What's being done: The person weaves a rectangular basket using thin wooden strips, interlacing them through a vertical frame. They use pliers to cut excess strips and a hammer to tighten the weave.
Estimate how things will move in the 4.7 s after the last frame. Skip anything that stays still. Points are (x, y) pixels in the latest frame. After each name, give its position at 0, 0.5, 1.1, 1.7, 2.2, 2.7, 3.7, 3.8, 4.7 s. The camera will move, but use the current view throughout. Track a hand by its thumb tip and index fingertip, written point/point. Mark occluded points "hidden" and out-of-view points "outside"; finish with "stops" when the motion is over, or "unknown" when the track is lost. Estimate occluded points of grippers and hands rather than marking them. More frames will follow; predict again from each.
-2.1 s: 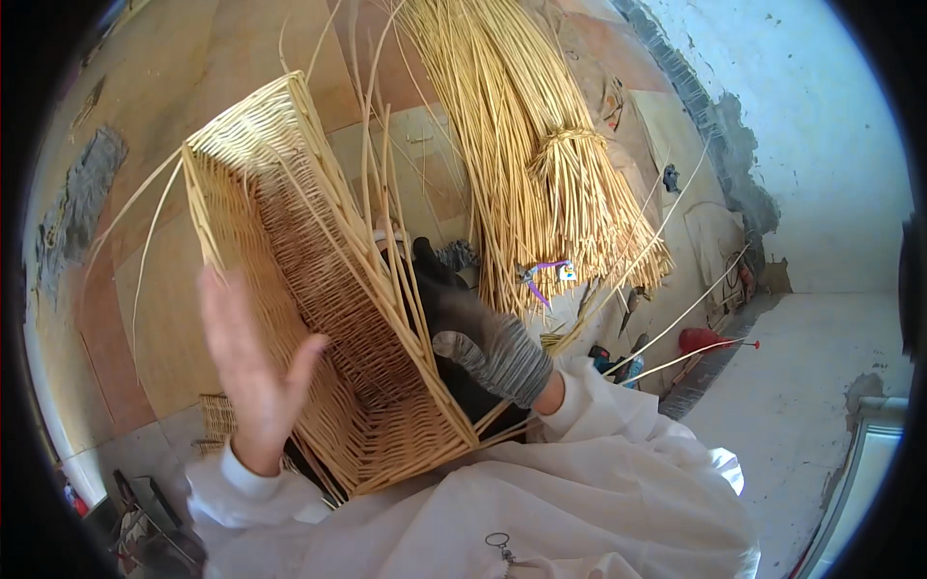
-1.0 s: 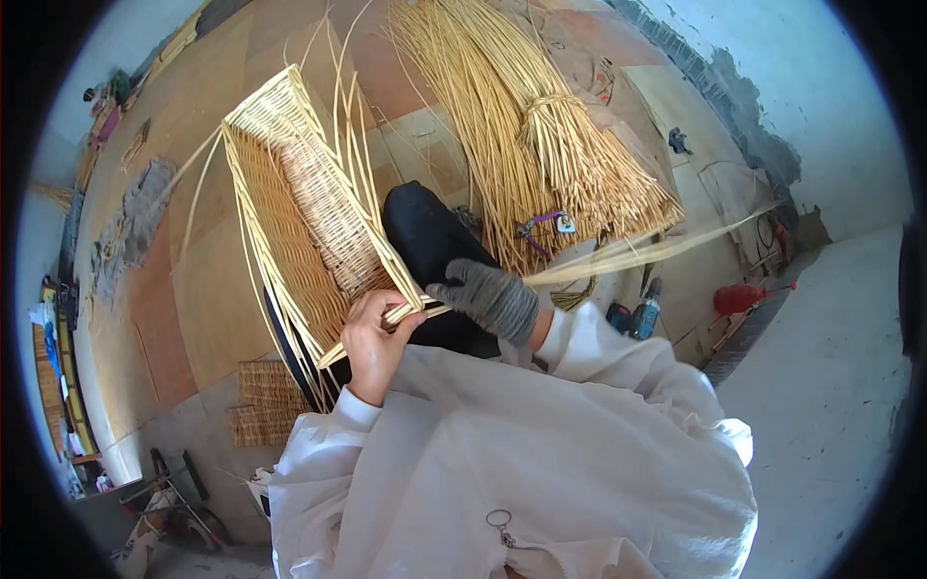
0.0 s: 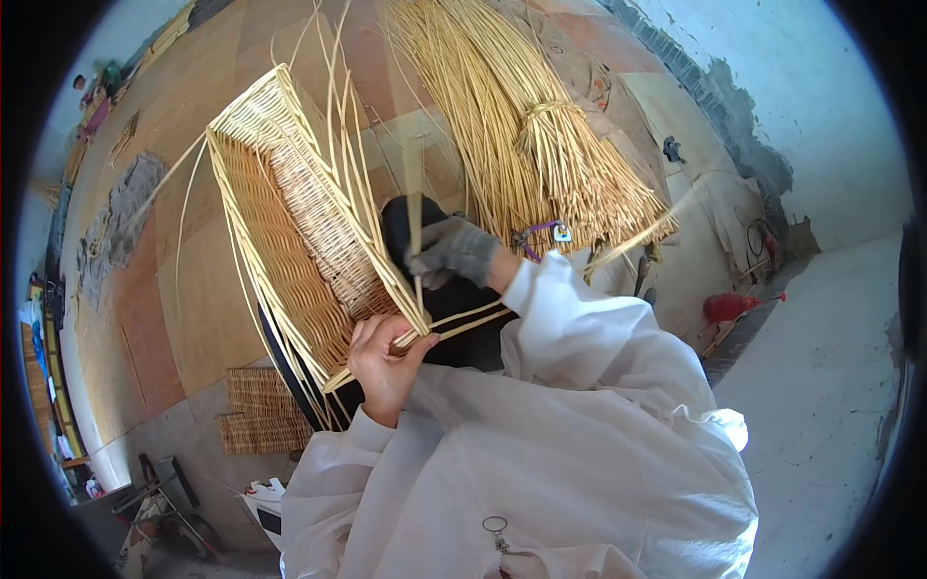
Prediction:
rectangular wicker basket: (301, 239) (314, 235) (321, 228) (300, 216) (301, 201) (304, 188) (302, 209) (305, 207) (318, 208)
purple-handled cutting pliers: (533, 236) (533, 236) (533, 236) (533, 236) (533, 236) (536, 257) (392, 188) (396, 190) (383, 142)
bunch of thin willow offcuts: hidden hidden hidden (270, 113) (200, 205) (252, 154) (244, 115) (237, 154) (207, 155)
left hand: (433, 339)/(413, 331) (425, 349)/(409, 328) (431, 366)/(417, 343) (335, 231)/(336, 204) (334, 221)/(319, 211) (372, 232)/(330, 202) (372, 216)/(316, 152) (369, 215)/(313, 154) (270, 200)/(264, 168)
right hand: (412, 266)/(410, 259) (370, 196)/(397, 195) (372, 223)/(382, 241) (332, 283)/(365, 210) (331, 270)/(355, 204) (534, 252)/(542, 237) (419, 203)/(422, 174) (418, 203)/(425, 181) (366, 179)/(374, 170)

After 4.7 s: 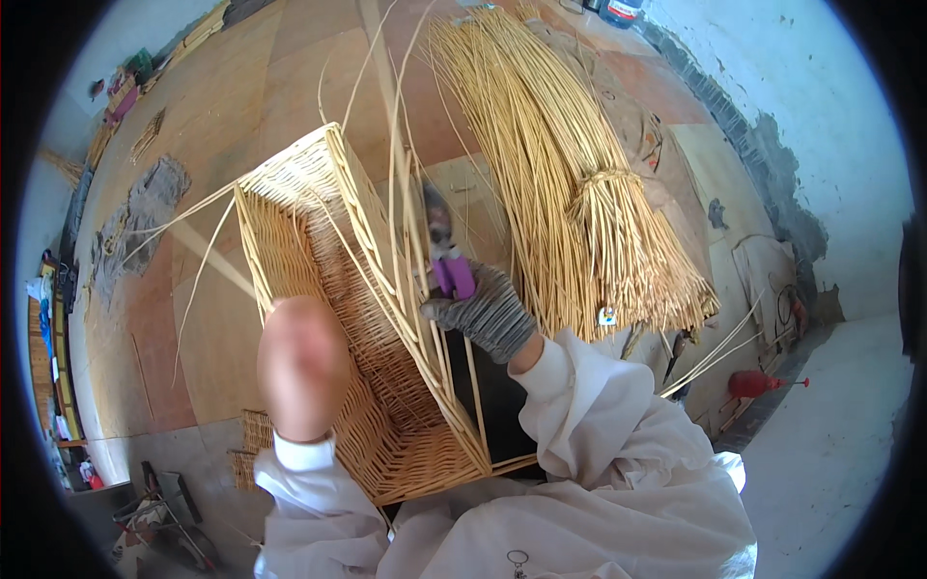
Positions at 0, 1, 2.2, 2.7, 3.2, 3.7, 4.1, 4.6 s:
purple-handled cutting pliers: (446, 261) (444, 264) (426, 222) (372, 185) (415, 193) (541, 274) hidden hidden
bunch of thin willow offcuts: (217, 261) (283, 132) (345, 114) (325, 90) (337, 98) (198, 220) outside outside
left hand: (304, 327)/(293, 280) (300, 168)/(316, 166) (343, 144)/(348, 142) (335, 109)/(348, 107) (335, 125)/(337, 126) (219, 235)/(243, 227) outside outside
right hand: (423, 306)/(431, 287) (441, 280)/(463, 267) (429, 248)/(452, 220) (364, 218)/(385, 212) (415, 217)/(436, 192) (523, 280)/(539, 288) (622, 224)/(620, 227) (614, 170)/(608, 170)

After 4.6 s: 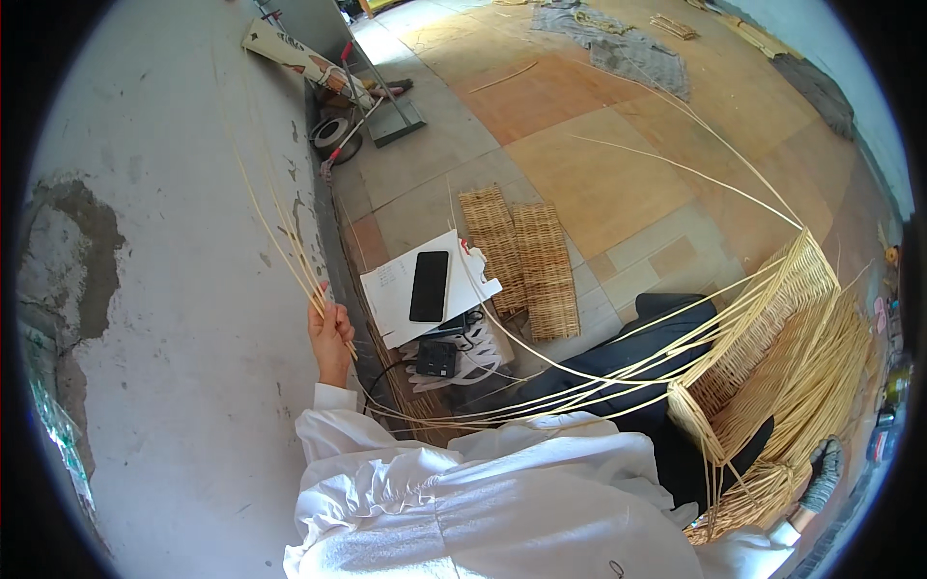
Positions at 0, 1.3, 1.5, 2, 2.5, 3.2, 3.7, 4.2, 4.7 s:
bunch of thin willow offcuts: (297, 261) (275, 220) (281, 275) (376, 298) hidden hidden hidden hidden hidden
left hand: (330, 301)/(327, 284) (335, 262)/(340, 258) (328, 322)/(332, 323) (408, 377)/(407, 378) (445, 244)/(454, 228) (687, 455)/(697, 450) (794, 354)/(799, 346) (796, 366)/(806, 363) (786, 358)/(789, 350)
right hand: (822, 465)/(819, 463) (798, 446)/(794, 443) (800, 419)/(794, 417) (807, 446)/(803, 446) (802, 464)/(801, 457) (765, 384)/(775, 387) (771, 375)/(781, 369) (785, 377)/(783, 371) (768, 382)/(786, 375)

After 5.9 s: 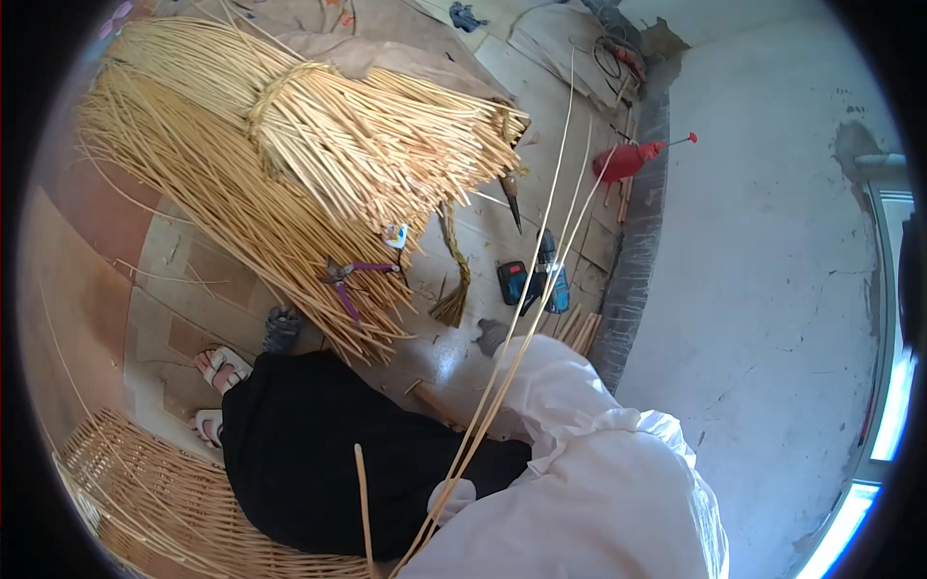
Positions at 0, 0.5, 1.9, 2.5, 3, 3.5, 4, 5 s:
rectangular wicker basket: (174, 507) (164, 461) outside outside (195, 526) (194, 538) (195, 552) (204, 546)
black pointed awl with wooden handle: (510, 191) (514, 212) (560, 485) outside outside hidden hidden hidden
left hand: (235, 551)/(193, 546) (319, 516)/(282, 498) outside outside outside outside outside outside
right hand: (466, 337)/(471, 326) (498, 231)/(506, 225) (609, 464)/(583, 452) (366, 569)/(347, 555) (177, 456)/(151, 460) (208, 519)/(177, 478) (214, 538)/(178, 504) (206, 543)/(172, 510)

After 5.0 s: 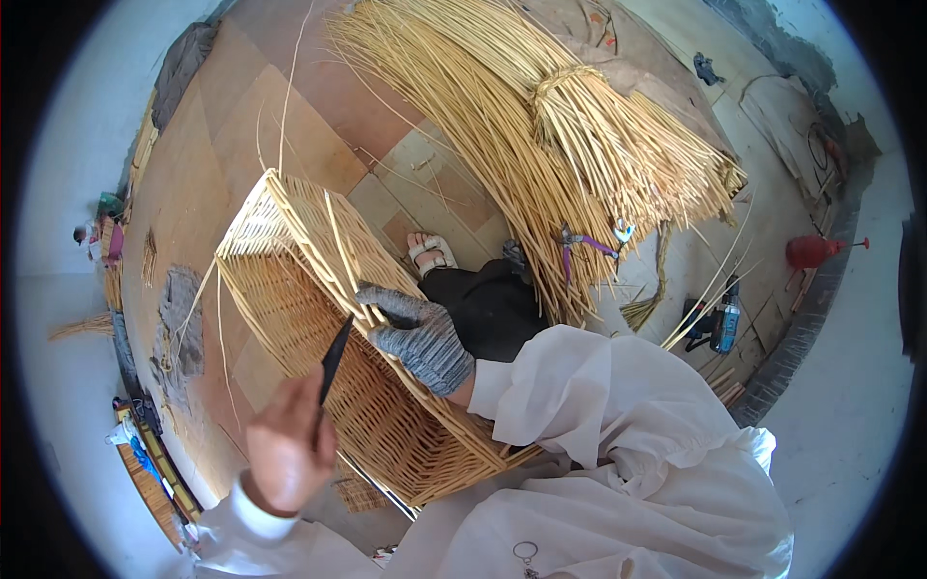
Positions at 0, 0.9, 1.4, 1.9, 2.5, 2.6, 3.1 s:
rectangular wicker basket: (362, 340) (351, 334) (354, 333) (337, 345) (352, 333) (353, 335) (328, 344)
black pointed awl with wooden handle: (327, 376) (320, 353) (338, 333) (308, 374) (330, 293) (322, 295) hidden
left hand: (312, 413)/(314, 369) (301, 395)/(312, 341) (334, 371)/(326, 348) (335, 386)/(323, 367) (373, 306)/(360, 295) (369, 303)/(354, 296) (441, 466)/(446, 452)
right hand: (373, 335)/(363, 299) (362, 344)/(347, 307) (369, 319)/(383, 282) (379, 345)/(392, 314) (390, 317)/(394, 291) (384, 320)/(388, 293) (502, 460)/(472, 440)

